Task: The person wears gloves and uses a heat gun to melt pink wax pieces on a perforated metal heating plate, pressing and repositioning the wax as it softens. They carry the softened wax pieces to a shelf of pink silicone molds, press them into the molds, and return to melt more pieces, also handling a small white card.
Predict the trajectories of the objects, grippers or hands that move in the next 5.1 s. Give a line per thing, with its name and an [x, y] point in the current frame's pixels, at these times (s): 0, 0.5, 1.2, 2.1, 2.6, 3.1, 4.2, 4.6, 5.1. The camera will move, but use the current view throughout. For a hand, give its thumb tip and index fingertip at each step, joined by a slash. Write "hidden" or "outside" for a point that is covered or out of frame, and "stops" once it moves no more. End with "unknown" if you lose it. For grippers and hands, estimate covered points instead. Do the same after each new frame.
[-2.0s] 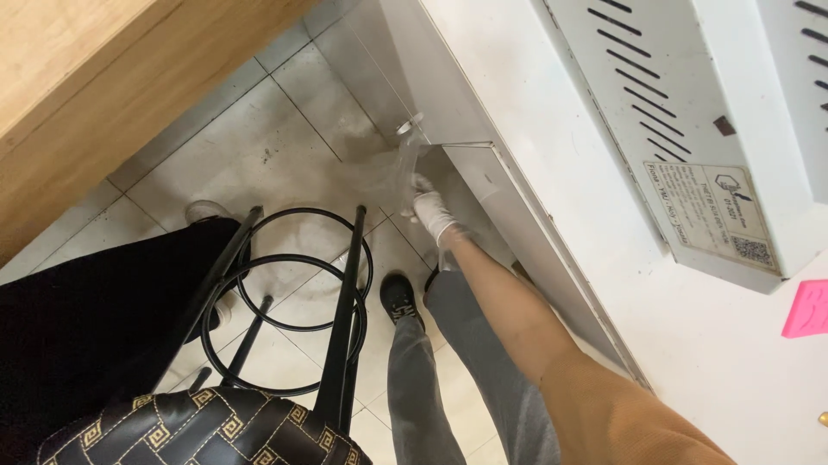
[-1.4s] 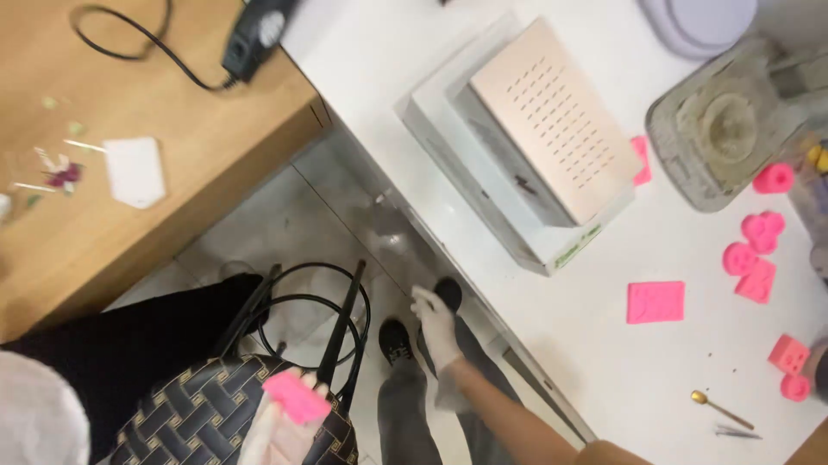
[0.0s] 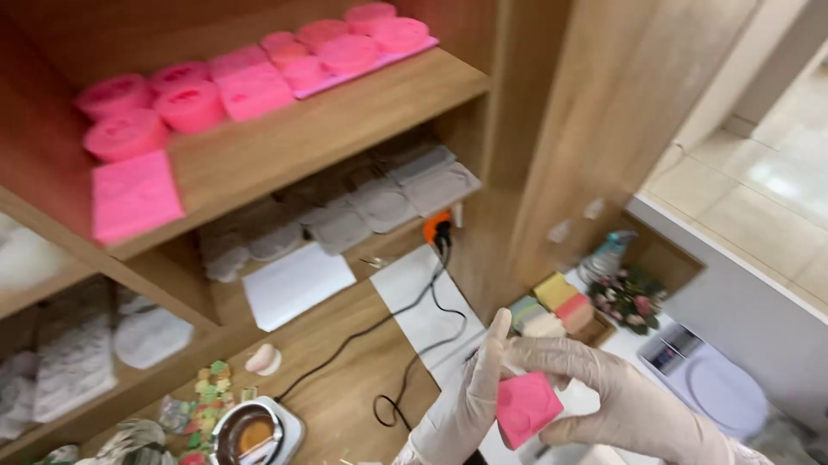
light pink trapezoid silicone mold: [527, 408] [378, 261] [169, 109] [145, 114] [154, 119] [160, 115] [169, 114] [160, 111] [166, 100]
left hand: [492, 351]/[502, 319] [284, 272]/[346, 238] [256, 266]/[303, 241] [267, 259]/[311, 244] [269, 262]/[310, 248] [273, 264]/[316, 250] [272, 262]/[318, 249] [274, 268]/[320, 254] [311, 262]/[354, 256]
right hand: [545, 441]/[514, 353] [391, 298]/[359, 239] [196, 146]/[160, 77] [189, 147]/[138, 76] [195, 150]/[171, 84] [201, 144]/[175, 82] [211, 142]/[195, 91] [203, 139]/[180, 83] [282, 103]/[273, 78]

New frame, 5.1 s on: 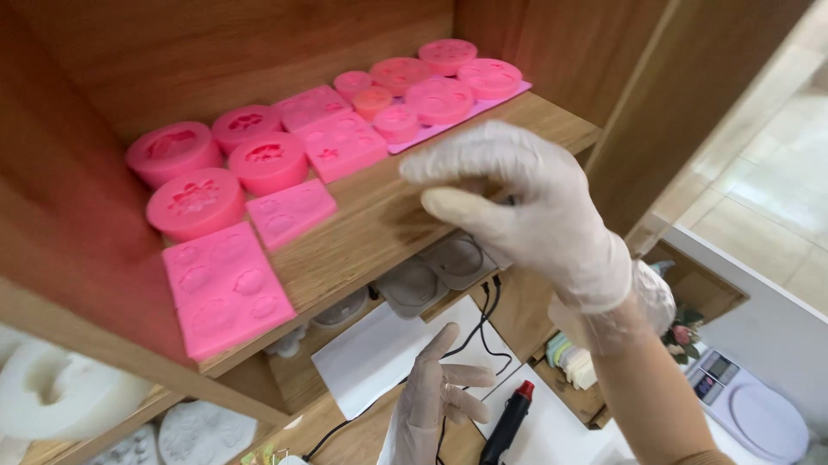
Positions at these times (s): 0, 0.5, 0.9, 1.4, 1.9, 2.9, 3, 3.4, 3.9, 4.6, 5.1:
left hand: [423, 359]/[454, 335] [590, 419]/[587, 381] outside outside outside outside outside outside outside outside outside
right hand: [432, 198]/[424, 168] [722, 437]/[708, 433] outside outside outside outside outside outside outside outside outside

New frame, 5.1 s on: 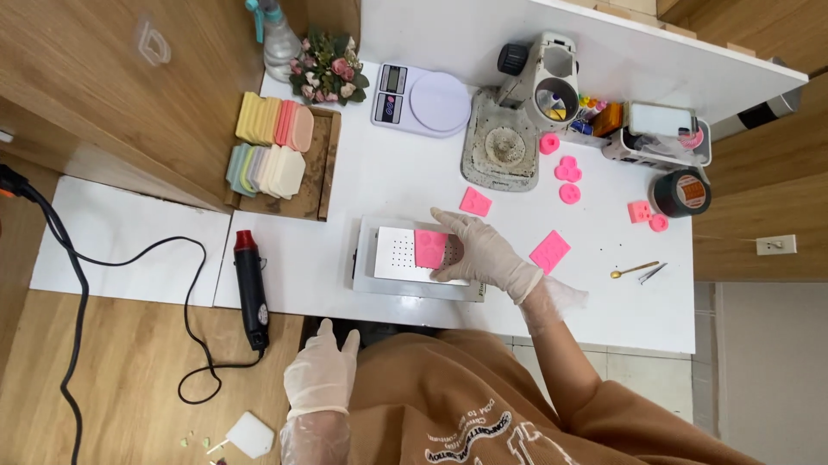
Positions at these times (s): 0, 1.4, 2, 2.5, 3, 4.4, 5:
coral pink trapezoid silicone mold: [431, 249] [445, 279] stops
white paper tissue: hidden hidden outside outside outside [313, 178] [316, 175]
left hand: [354, 335]/[324, 326] [361, 347]/[338, 360] [352, 339]/[322, 352] outside unknown
right hand: [438, 282]/[433, 208] [440, 240]/[458, 211] [438, 233]/[434, 212] [237, 308]/[190, 264] outside [369, 178]/[369, 176] [371, 171]/[370, 167]

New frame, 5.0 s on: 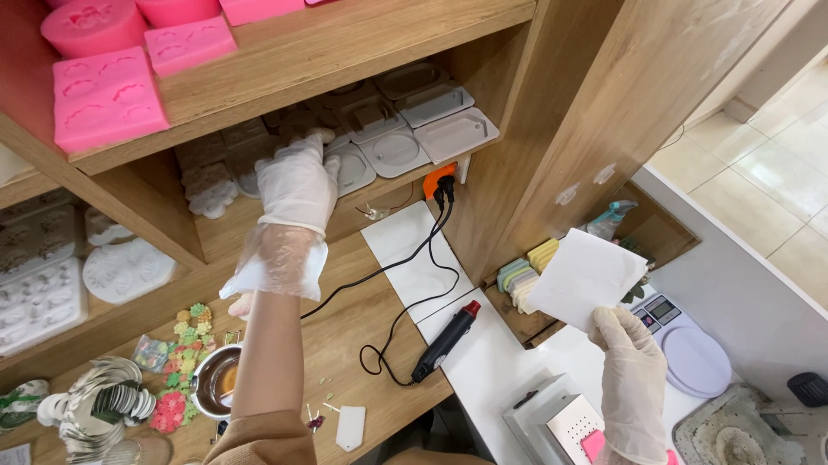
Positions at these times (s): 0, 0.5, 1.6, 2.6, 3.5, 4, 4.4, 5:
white paper tissue: [586, 280] [587, 276] [582, 282] [581, 282] [596, 290] [597, 305] [623, 346] outside
left hand: [337, 158]/[326, 138] [326, 162]/[325, 125] [313, 155]/[303, 140] [356, 193]/[337, 181] [356, 190]/[338, 179] [369, 225]/[348, 200] [547, 320]/[547, 291] outside
right hand: [603, 313]/[601, 312] [603, 311]/[601, 311] [600, 314]/[598, 313] [597, 314]/[597, 315] [612, 326]/[609, 326] [606, 344]/[595, 343] [627, 382]/[614, 377] outside

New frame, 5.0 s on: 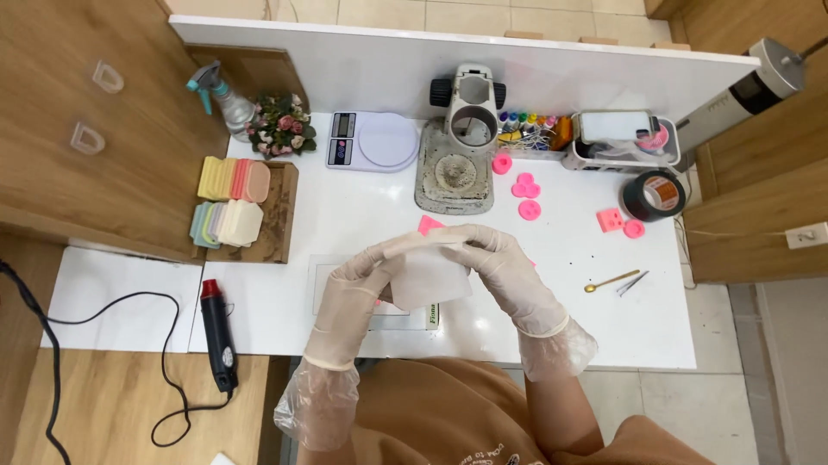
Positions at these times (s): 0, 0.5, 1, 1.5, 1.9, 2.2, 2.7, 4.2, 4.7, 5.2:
white paper tissue: [428, 275] [399, 271] [363, 274] [345, 280] [359, 251] [378, 188] [339, 204] [348, 270] [366, 276] [411, 266]
left hand: [396, 260]/[409, 243] [359, 265]/[376, 268] [350, 258]/[374, 242] [338, 258]/[353, 255] [301, 217]/[334, 212] [342, 228]/[361, 199] [317, 216]/[329, 198] [336, 274]/[338, 235] [369, 259]/[376, 271] [389, 254]/[397, 256]
right hand: [449, 251]/[438, 243] [429, 264]/[426, 276] [391, 283]/[382, 293] [350, 265]/[360, 261] [372, 247]/[379, 245] [396, 208]/[407, 197] [354, 222]/[362, 213] [371, 257]/[372, 251] [388, 256]/[389, 267] [409, 266]/[404, 268]

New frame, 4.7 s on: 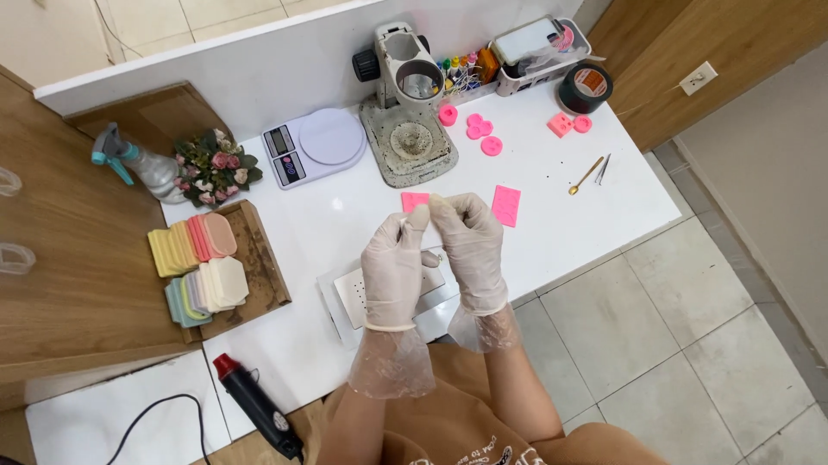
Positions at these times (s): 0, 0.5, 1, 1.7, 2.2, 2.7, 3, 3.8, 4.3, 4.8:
white paper tissue: [424, 232] [456, 208] [489, 173] [488, 153] [457, 160] [438, 173] [430, 181] [429, 201] [418, 226] [415, 229]
black heat gun with red nozzle: [259, 406] [259, 406] [259, 406] [259, 406] [272, 381] [312, 441] [295, 380] [330, 313] stops
left hand: [425, 213]/[429, 226] [434, 204]/[438, 206] [431, 239]/[412, 229] [337, 377]/[346, 354] [234, 443]/[254, 415] [265, 444]/[265, 443] [235, 399]/[251, 374] [306, 292]/[303, 286] stops
right hand: [438, 204]/[441, 215] [455, 209]/[445, 215] [494, 167]/[490, 163] [490, 143]/[480, 145] [464, 152]/[459, 148] [440, 162]/[433, 161] [432, 173]/[424, 171] [429, 193]/[424, 193] [415, 217]/[413, 218] [411, 223]/[410, 226]

